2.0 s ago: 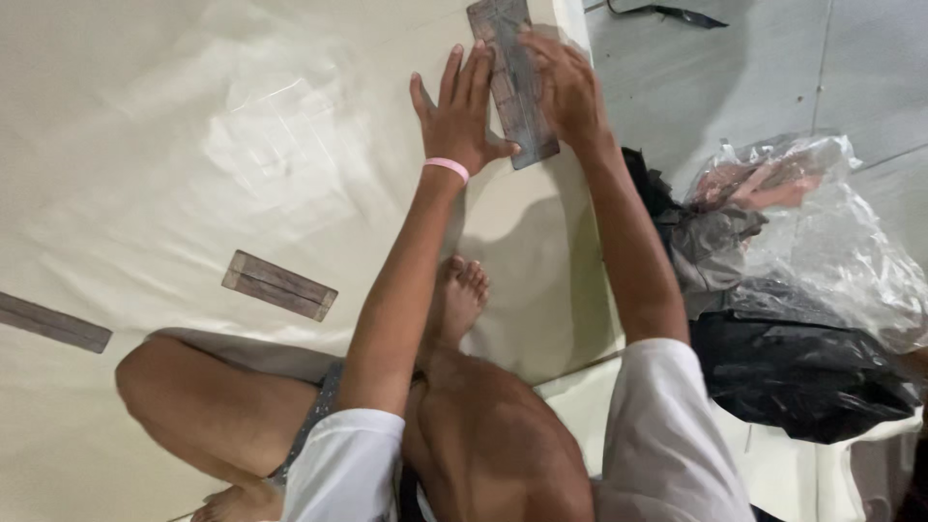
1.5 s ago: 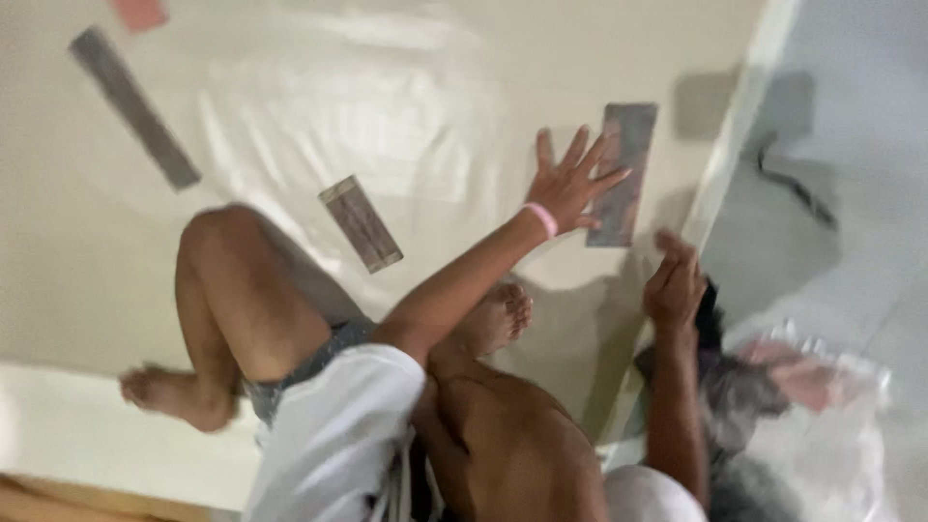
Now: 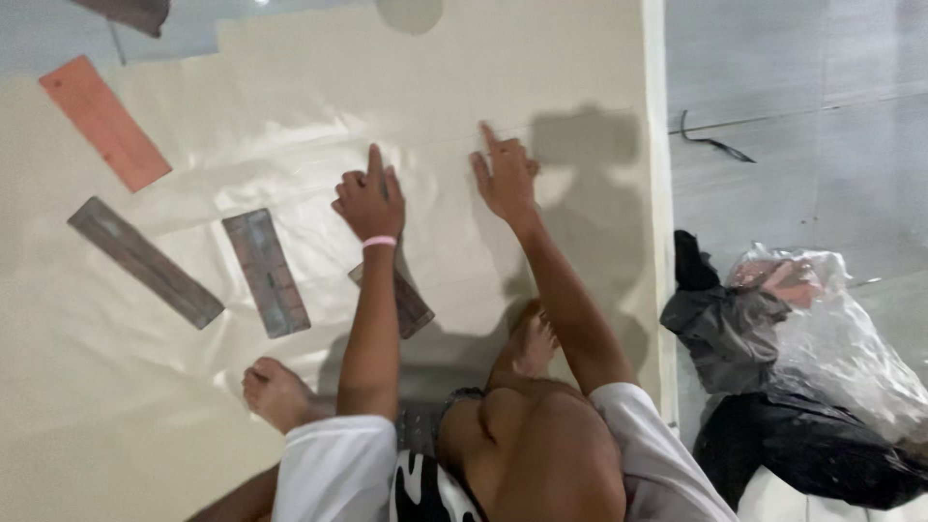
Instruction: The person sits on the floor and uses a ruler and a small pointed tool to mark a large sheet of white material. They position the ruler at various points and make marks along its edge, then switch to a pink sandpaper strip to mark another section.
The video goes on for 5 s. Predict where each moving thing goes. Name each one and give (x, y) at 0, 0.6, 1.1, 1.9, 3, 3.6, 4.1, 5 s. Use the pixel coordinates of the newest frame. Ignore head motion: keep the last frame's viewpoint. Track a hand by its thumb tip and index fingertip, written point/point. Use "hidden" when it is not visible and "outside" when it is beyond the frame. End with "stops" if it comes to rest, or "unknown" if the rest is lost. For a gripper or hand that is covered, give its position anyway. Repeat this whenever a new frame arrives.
wide grey ruler with reddish markings: (267, 273) (267, 273) (267, 273) (267, 273) (194, 290) (189, 371) (187, 362) (143, 242)
left hand: (390, 173)/(374, 147) (388, 173)/(373, 151) (388, 169)/(372, 147) (288, 285)/(292, 264) (243, 370)/(258, 341) (203, 416)/(198, 381) (23, 399)/outside (137, 305)/(131, 230)
right hand: (475, 159)/(484, 128) (597, 139)/(600, 121) (570, 238)/(585, 216) (597, 252)/(613, 235) (498, 390)/(509, 373) (494, 501)/(506, 490) (397, 385)/(415, 354) (186, 307)/(208, 252)

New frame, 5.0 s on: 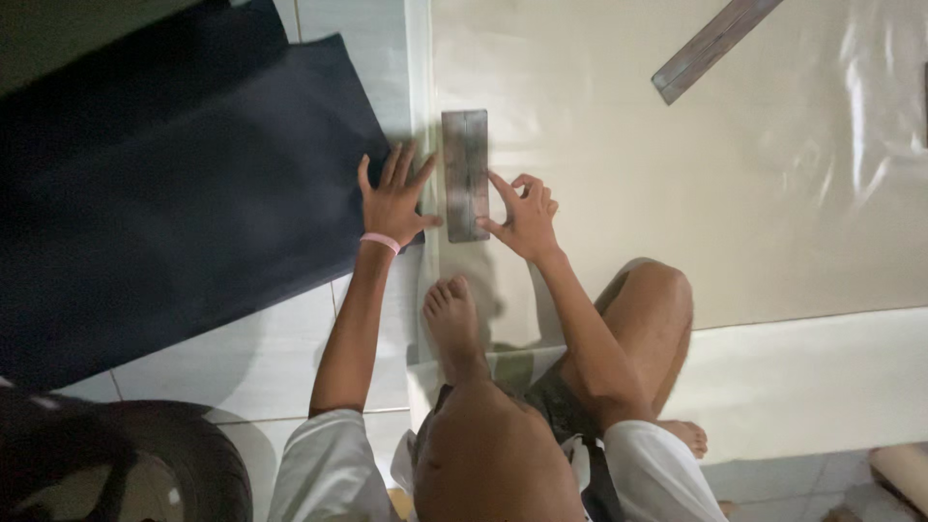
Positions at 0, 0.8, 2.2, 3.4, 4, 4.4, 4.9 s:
wide grey ruler with reddish markings: (465, 175) (467, 165) (469, 173) (438, 178) (451, 176) (469, 195) (481, 198)
small pointed marking tool: hidden hidden hidden hidden (432, 135) (495, 160) (480, 266)
left hand: (442, 227)/(435, 162) (447, 225)/(439, 152) (450, 235)/(449, 163) (455, 232)/(469, 192) (475, 211)/(472, 193) (460, 247)/(480, 190) (467, 252)/(494, 192)
right hand: (478, 228)/(493, 178) (472, 232)/(492, 178) (473, 239)/(495, 187) (437, 241)/(430, 236) (454, 140)/(442, 133) (512, 181)/(501, 161) (495, 286)/(482, 275)

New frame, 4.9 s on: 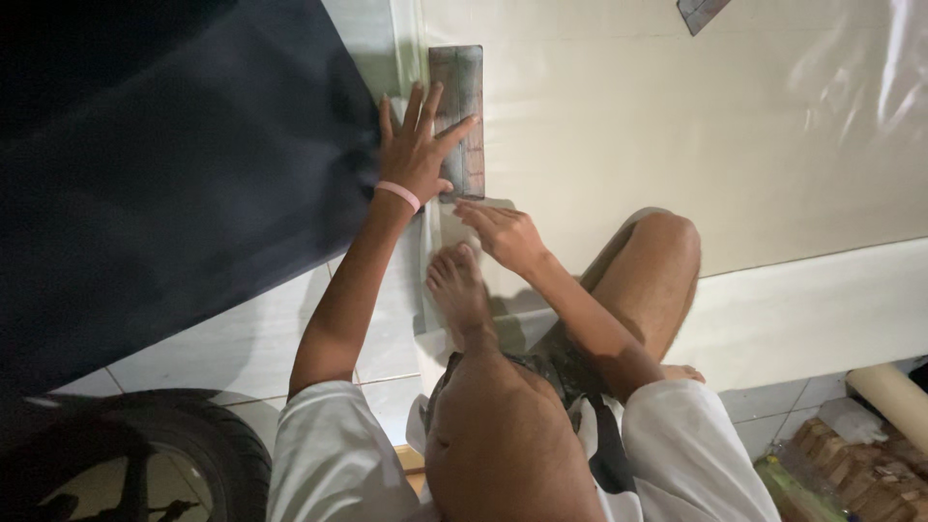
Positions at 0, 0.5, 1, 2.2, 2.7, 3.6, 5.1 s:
wide grey ruler with reddish markings: (458, 123) (459, 120) (461, 118) (467, 113) (496, 109) stops
small pointed marking tool: (461, 204) (486, 195) (482, 200) (500, 163) (544, 161) (548, 166) (545, 92)
left hand: (449, 190)/(475, 119) (448, 188)/(475, 113) (449, 185)/(478, 113) (458, 180)/(476, 99) (480, 184)/(497, 107) stops
right hand: (480, 227)/(464, 214) (496, 214)/(488, 205) (492, 221)/(481, 212) (516, 190)/(508, 171) (580, 173)/(565, 166) (583, 176)/(568, 170) (568, 112)/(560, 97)

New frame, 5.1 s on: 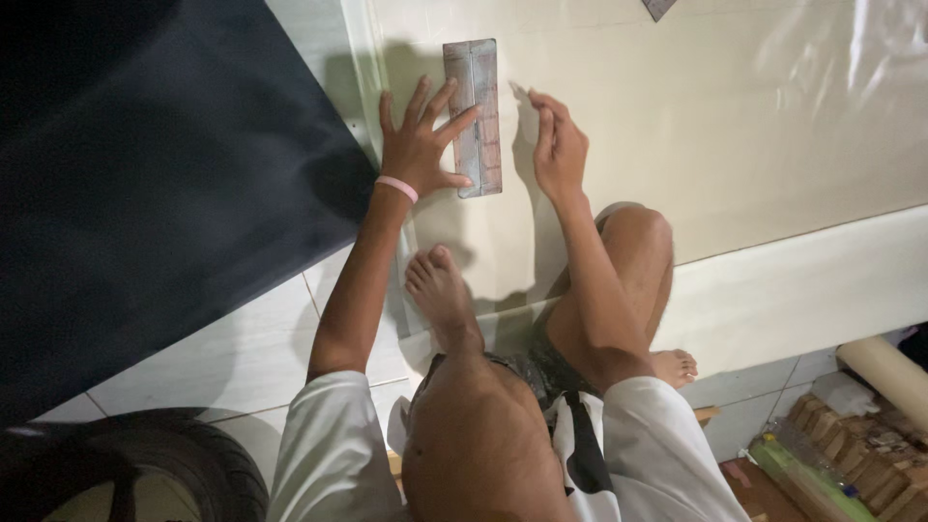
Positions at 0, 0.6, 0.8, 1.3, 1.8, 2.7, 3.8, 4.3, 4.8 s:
wide grey ruler with reddish markings: (473, 119) (470, 119) (471, 117) (467, 117) (473, 112) (508, 105) stops
small pointed marking tool: (521, 93) (503, 201) (477, 206) (486, 86) (517, 146) (545, 142) (551, 45) (532, 193) (554, 136)
left hand: (465, 193)/(478, 111) (463, 190)/(478, 107) (463, 191)/(479, 108) (462, 191)/(451, 89) (472, 189)/(475, 106) (499, 181)/(514, 104) (498, 181)/(512, 105) (497, 180)/(510, 103) (498, 179)/(505, 92)
right hand: (545, 109)/(537, 95) (520, 215)/(507, 201) (493, 222)/(486, 214) (506, 116)/(495, 97) (540, 169)/(528, 157) (584, 153)/(566, 145) (571, 62)/(561, 46) (545, 207)/(536, 195) (580, 148)/(567, 139)

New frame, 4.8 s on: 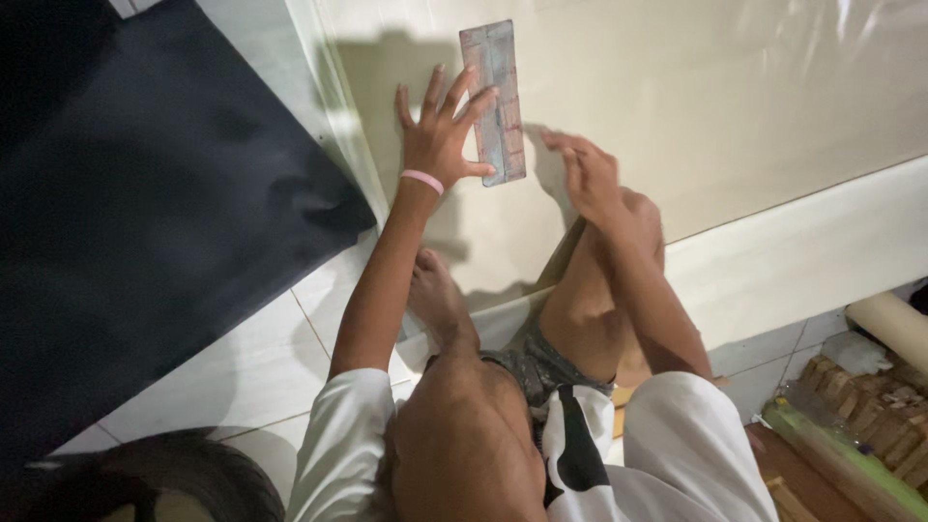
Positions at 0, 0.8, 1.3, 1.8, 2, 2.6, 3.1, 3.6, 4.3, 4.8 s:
wide grey ruler with reddish markings: (493, 103) (370, 117) (558, 136) (630, 77) (575, 71) (557, 58) (559, 53) (560, 41) stops
small pointed marking tool: (541, 133) (684, 178) (692, 190) hidden hidden hidden hidden hidden hidden hidden
left hand: (487, 178)/(489, 92) (416, 150)/(371, 102) (562, 110)/(509, 70) (474, 192)/(452, 159) (520, 132)/(510, 90) (542, 119)/(530, 38) (547, 120)/(532, 37) (546, 111)/(531, 26) (552, 124)/(530, 20) (550, 120)/(525, 21)
right hand: (567, 144)/(553, 135) (724, 207)/(707, 195) (705, 200)/(701, 189) (634, 160)/(656, 93) (597, 150)/(608, 87) (578, 133)/(587, 71) (579, 132)/(589, 70) (580, 123)/(590, 57) stops

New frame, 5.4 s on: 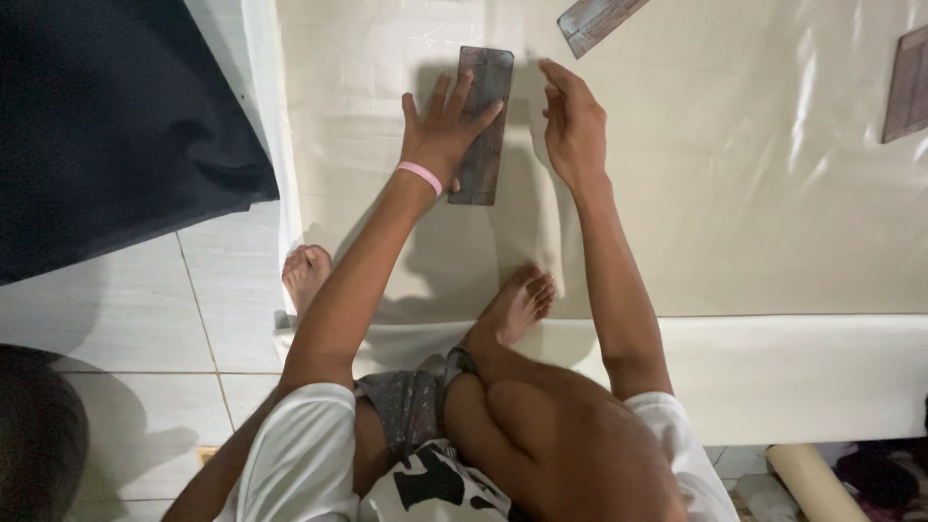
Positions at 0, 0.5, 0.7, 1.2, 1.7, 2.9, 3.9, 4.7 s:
wide grey ruler with reddish markings: (481, 126) (488, 127) (489, 125) (493, 123) (493, 120) (525, 130) stops
small pointed marking tool: (538, 64) (546, 83) (549, 90) (505, 225) (526, 198) (564, 185) (570, 185) (568, 162)
left hand: (449, 191)/(499, 102) (458, 193)/(507, 101) (456, 193)/(506, 102) (461, 193)/(510, 101) (462, 189)/(508, 96) (492, 204)/(525, 120) (490, 200)/(525, 116) (494, 198)/(527, 112)
right hand: (554, 91)/(548, 68) (538, 181)/(523, 161) (568, 113)/(562, 96) (517, 229)/(507, 214) (540, 211)/(525, 200) (599, 199)/(583, 190) (601, 197)/(586, 188) (601, 175)/(586, 165)

